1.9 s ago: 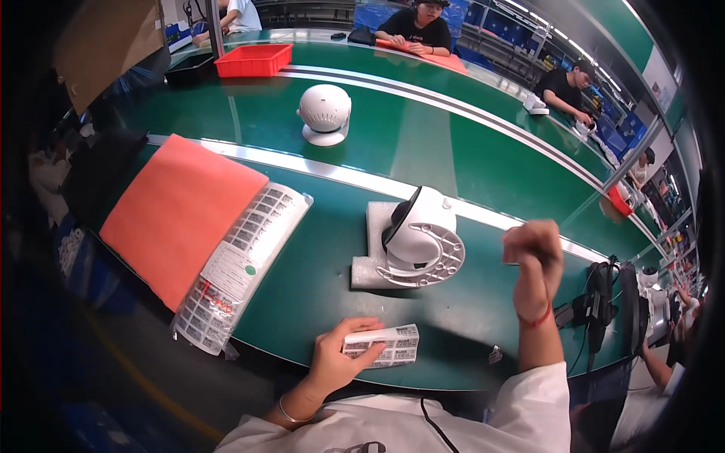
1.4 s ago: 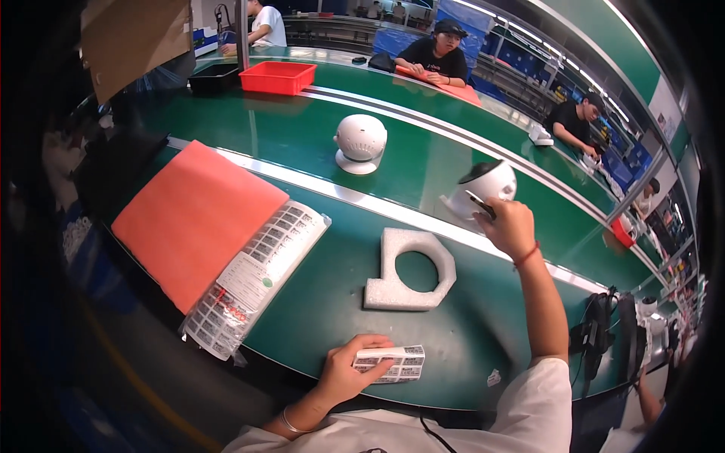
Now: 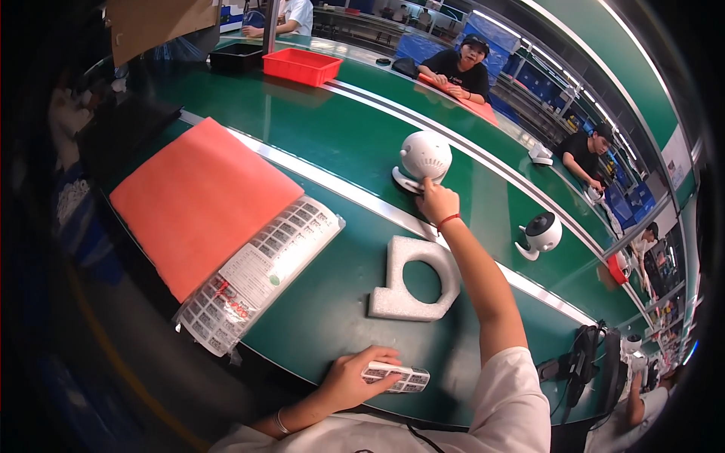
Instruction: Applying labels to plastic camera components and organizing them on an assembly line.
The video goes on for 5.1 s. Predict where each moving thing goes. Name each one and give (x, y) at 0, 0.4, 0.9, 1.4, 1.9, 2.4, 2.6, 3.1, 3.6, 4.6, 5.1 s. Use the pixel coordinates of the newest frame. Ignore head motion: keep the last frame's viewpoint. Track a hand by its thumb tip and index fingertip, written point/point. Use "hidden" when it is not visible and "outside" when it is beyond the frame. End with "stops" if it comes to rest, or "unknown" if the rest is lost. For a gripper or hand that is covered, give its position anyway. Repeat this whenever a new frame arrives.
small label sheet: (398, 377) (398, 374) (398, 371) (406, 356) (396, 352) (395, 352) (400, 349) (420, 355) (412, 353) (397, 348) (399, 358)
black tweezers: hidden (460, 200) (472, 298) (472, 297) (472, 296) hidden hidden hidden hidden (531, 334) (478, 269)
white plastic camera: (424, 160) (457, 183) (453, 273) (445, 277) (445, 269) (447, 269) (455, 275) (455, 275) (455, 275) (455, 275) (450, 270)
left hand: (399, 376)/(397, 354) (400, 374)/(396, 347) (397, 371)/(386, 321) (409, 352)/(383, 294) (400, 349)/(369, 295) (398, 347)/(369, 292) (402, 350)/(389, 311) (421, 352)/(412, 326) (413, 349)/(400, 341) (396, 346)/(386, 328) (397, 360)/(390, 340)
right hand: (426, 194)/(430, 188) (457, 201)/(465, 197) (463, 299)/(461, 288) (456, 299)/(448, 280) (456, 297)/(450, 281) (458, 299)/(457, 287) (472, 319)/(485, 306) (450, 354)/(456, 346) (447, 351)/(454, 348) (530, 313)/(507, 329) (460, 281)/(473, 271)

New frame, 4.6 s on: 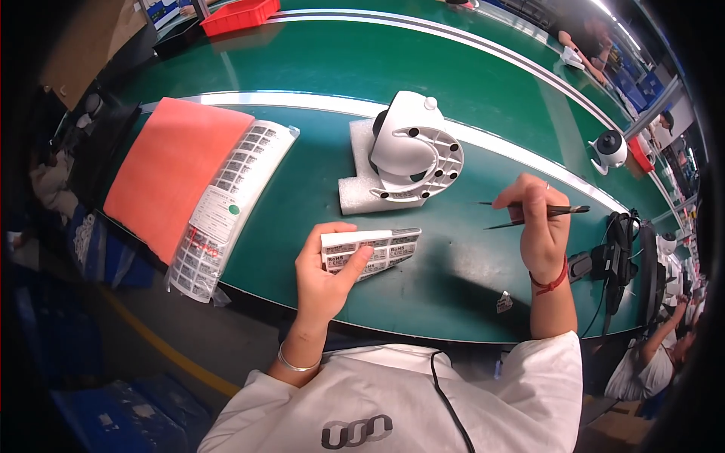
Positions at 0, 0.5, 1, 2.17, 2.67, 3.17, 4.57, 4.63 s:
small label sheet: (370, 251) (384, 264) (387, 278) (382, 277) (376, 280) (368, 277) (374, 275) (374, 278)
black tweezers: (537, 213) (450, 138) hidden hidden (648, 213) hidden (624, 173) (626, 176)
white plastic camera: (415, 148) (408, 143) (483, 75) (488, 86) (617, 88) stops
left hand: (369, 249)/(353, 230) (382, 267)/(369, 244) (386, 281)/(373, 257) (382, 279)/(370, 255) (376, 280)/(364, 257) (368, 278)/(355, 254) stops
right hand: (526, 182)/(503, 208) (428, 156)/(446, 142) (463, 96)/(471, 98) (457, 105)/(461, 105) (622, 153)/(615, 126) unknown

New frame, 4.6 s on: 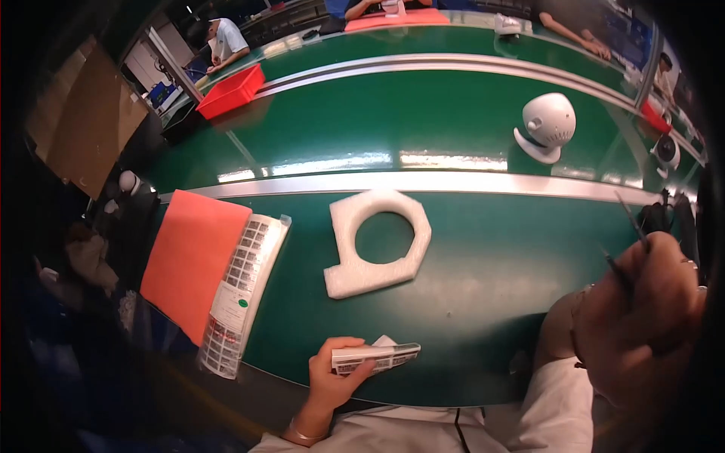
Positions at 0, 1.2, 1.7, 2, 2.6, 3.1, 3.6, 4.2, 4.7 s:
black tweezers: (626, 243) (531, 149) (464, 280) (412, 240) (438, 188) (427, 180) (445, 139) (407, 199) (410, 194)
right hand: (667, 327)/(664, 307) (518, 157)/(498, 117) (439, 309)/(442, 298) (416, 251)/(402, 238) (430, 194)/(433, 184) (421, 185)/(411, 180) (440, 147)/(427, 139) (405, 199)/(397, 192) (403, 196)/(399, 185)

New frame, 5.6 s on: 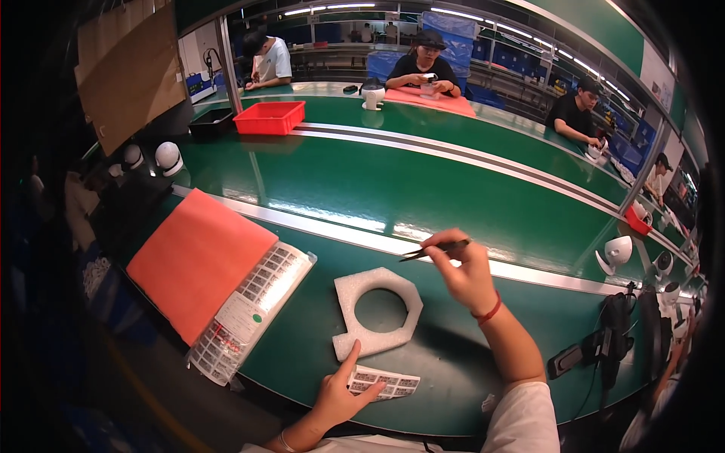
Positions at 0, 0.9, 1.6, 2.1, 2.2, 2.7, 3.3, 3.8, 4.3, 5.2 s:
black tweezers: (435, 250) (395, 286) (382, 293) (381, 301) (381, 297) (419, 260) (441, 240) (452, 245) (415, 273) (427, 257)
white foam ring holder: hidden (373, 310) (371, 312) (369, 311) (368, 312) (376, 311) (375, 312) (379, 314) (381, 315) (388, 318)
right hand: (429, 251)/(428, 244) (390, 289)/(386, 282) (381, 298)/(376, 290) (380, 306)/(374, 299) (380, 302)/(376, 296) (409, 262)/(409, 257) (437, 240)/(432, 233) (447, 247)/(439, 238) (409, 275)/(402, 271) (423, 254)/(421, 243)

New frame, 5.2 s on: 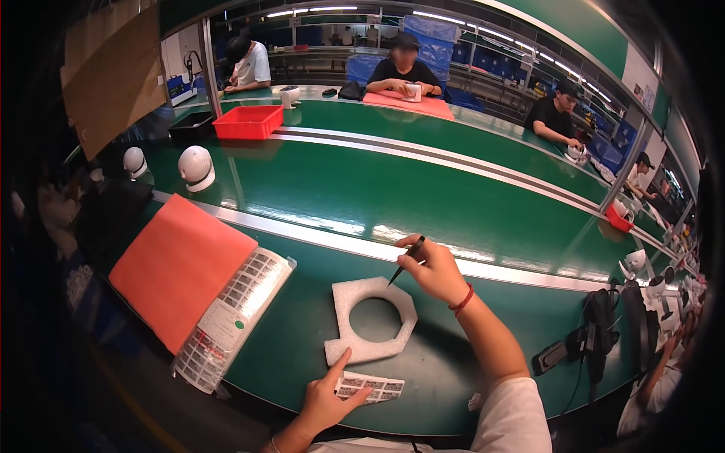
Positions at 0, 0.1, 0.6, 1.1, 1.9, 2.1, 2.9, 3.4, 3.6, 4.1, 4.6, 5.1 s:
small label sheet: (369, 387) (370, 388) (371, 388) (371, 387) (371, 387) (372, 387) (369, 387) (370, 387) (370, 386) (370, 385) (372, 385) (354, 395)
black tweezers: (407, 259) (415, 254) (420, 247) (394, 273) (389, 280) (390, 276) (387, 295) (389, 287) (386, 287) (404, 264) (425, 254) (447, 237)
white foam ring holder: (369, 320) (372, 320) (381, 314) (378, 318) (374, 325) (376, 324) (375, 325) (376, 326) (376, 326) (376, 325) (378, 327) (349, 311)
right hand: (402, 257)/(400, 246) (408, 250)/(407, 239) (414, 244)/(414, 231) (387, 277)/(391, 276) (386, 294)/(394, 285) (387, 286)/(394, 280) (383, 303)/(388, 289) (384, 295)/(388, 283) (383, 297)/(388, 285) (394, 275)/(395, 272) (418, 251)/(407, 258) (440, 235)/(430, 232)

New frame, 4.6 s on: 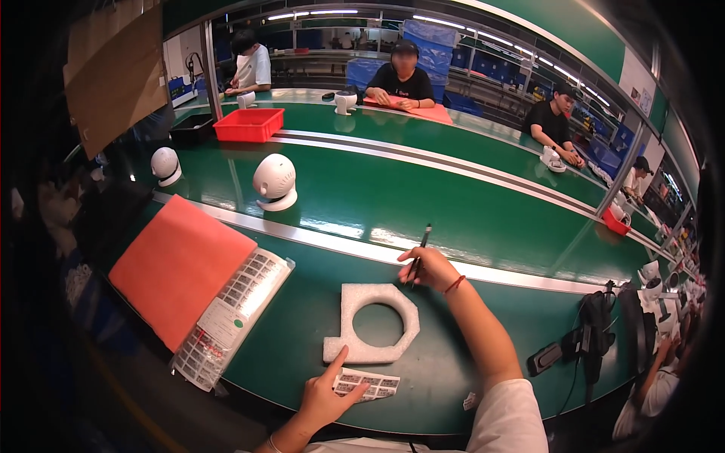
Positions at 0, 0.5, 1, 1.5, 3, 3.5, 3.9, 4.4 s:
small label sheet: (366, 384) (348, 393) (344, 387) (353, 392) (350, 365) (351, 364) (344, 364) (337, 356)
black tweezers: (418, 256) (440, 240) (332, 245) hidden (439, 281) (410, 362) (421, 338) (453, 328)
white plastic camera: (275, 181) (275, 181) (275, 181) (304, 188) (383, 280) stops
white foam ring holder: (370, 325) (343, 309) stops
left hand: (368, 388)/(344, 348) (347, 399)/(318, 361) (348, 391)/(322, 361) (353, 397)/(342, 369) (349, 368)/(338, 351) (354, 360)/(344, 350) (340, 355)/(331, 350) (332, 346)/(320, 337)
right hand: (411, 253)/(400, 260) (433, 237)/(423, 235) (335, 246)/(330, 240) (323, 224)/(322, 214) (411, 285)/(429, 266) (375, 361)/(381, 353) (387, 340)/(386, 324) (414, 352)/(412, 318)

